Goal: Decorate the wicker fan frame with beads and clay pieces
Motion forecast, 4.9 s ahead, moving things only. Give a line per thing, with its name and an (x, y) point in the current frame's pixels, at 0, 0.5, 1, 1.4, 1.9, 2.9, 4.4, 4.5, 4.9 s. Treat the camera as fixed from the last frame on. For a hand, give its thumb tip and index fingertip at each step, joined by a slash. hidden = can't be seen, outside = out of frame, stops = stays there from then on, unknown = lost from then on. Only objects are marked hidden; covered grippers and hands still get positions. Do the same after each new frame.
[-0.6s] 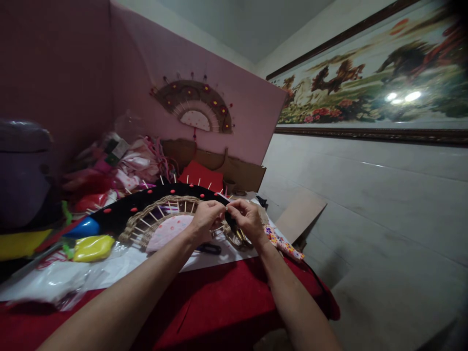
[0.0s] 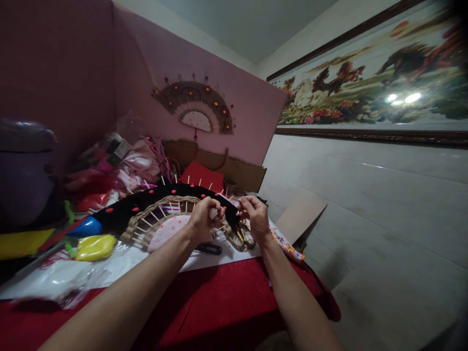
left hand: (218, 203)/(219, 208) (227, 201)/(223, 207) (228, 202)/(225, 206) (229, 202)/(226, 208) (228, 203)/(226, 208) (229, 205)/(226, 211) (230, 208)/(227, 213) stops
right hand: (242, 198)/(239, 202) (246, 198)/(246, 202) (253, 193)/(251, 201) (249, 194)/(246, 201) (243, 199)/(244, 200) (248, 195)/(248, 201) (242, 200)/(245, 199) (241, 201)/(244, 199) (239, 206)/(242, 205)

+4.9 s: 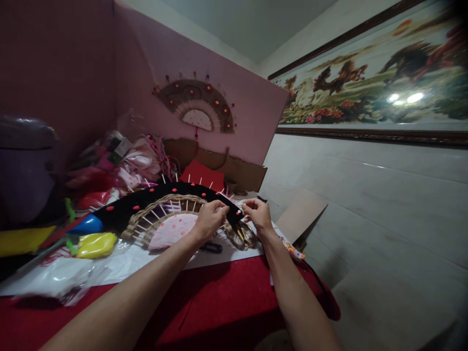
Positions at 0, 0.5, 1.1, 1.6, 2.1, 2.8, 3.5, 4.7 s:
right hand: (240, 205)/(243, 204) (239, 214)/(241, 212) (238, 215)/(240, 213) (240, 214)/(241, 215) (239, 214)/(240, 215) (240, 208)/(242, 209) (240, 210)/(240, 210) (238, 207)/(239, 209)

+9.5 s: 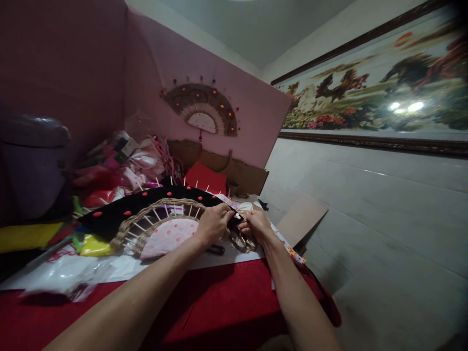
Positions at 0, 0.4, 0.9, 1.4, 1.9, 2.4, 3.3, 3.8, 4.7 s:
left hand: (232, 211)/(233, 215) (227, 211)/(229, 207) (230, 201)/(231, 208) (235, 202)/(236, 211) (235, 210)/(230, 211) (229, 208)/(226, 210) (232, 207)/(226, 208) (229, 211)/(228, 210) (231, 210)/(230, 213)
right hand: (242, 211)/(240, 214) (249, 209)/(247, 213) (230, 213)/(230, 213) (231, 216)/(230, 214) (232, 212)/(232, 214) (233, 210)/(231, 209) (230, 212)/(226, 211) (241, 207)/(239, 207) (234, 207)/(235, 209)

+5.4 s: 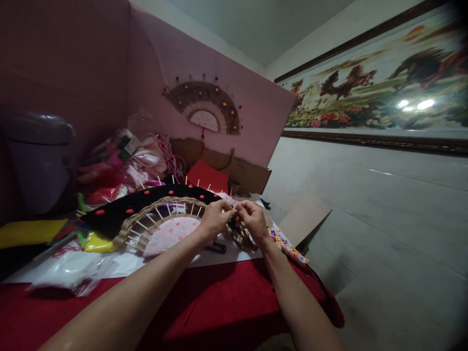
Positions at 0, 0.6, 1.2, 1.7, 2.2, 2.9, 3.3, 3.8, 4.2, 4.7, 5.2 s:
left hand: (235, 210)/(232, 214) (237, 211)/(234, 216) (228, 210)/(233, 210) (224, 209)/(230, 207) (228, 208)/(230, 210) (237, 210)/(238, 211) (233, 206)/(233, 208) (234, 204)/(233, 208) (235, 206)/(234, 211) (234, 207)/(234, 211) (231, 209)/(229, 212)

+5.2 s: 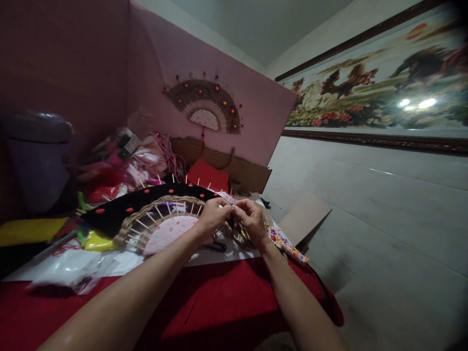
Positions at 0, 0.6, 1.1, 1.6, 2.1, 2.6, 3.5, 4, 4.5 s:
right hand: (236, 206)/(236, 207) (244, 201)/(244, 201) (248, 199)/(249, 201) (250, 197)/(247, 200) (249, 198)/(248, 199) (246, 200)/(245, 198) (242, 201)/(242, 203) (243, 201)/(243, 200) (241, 206)/(239, 205)

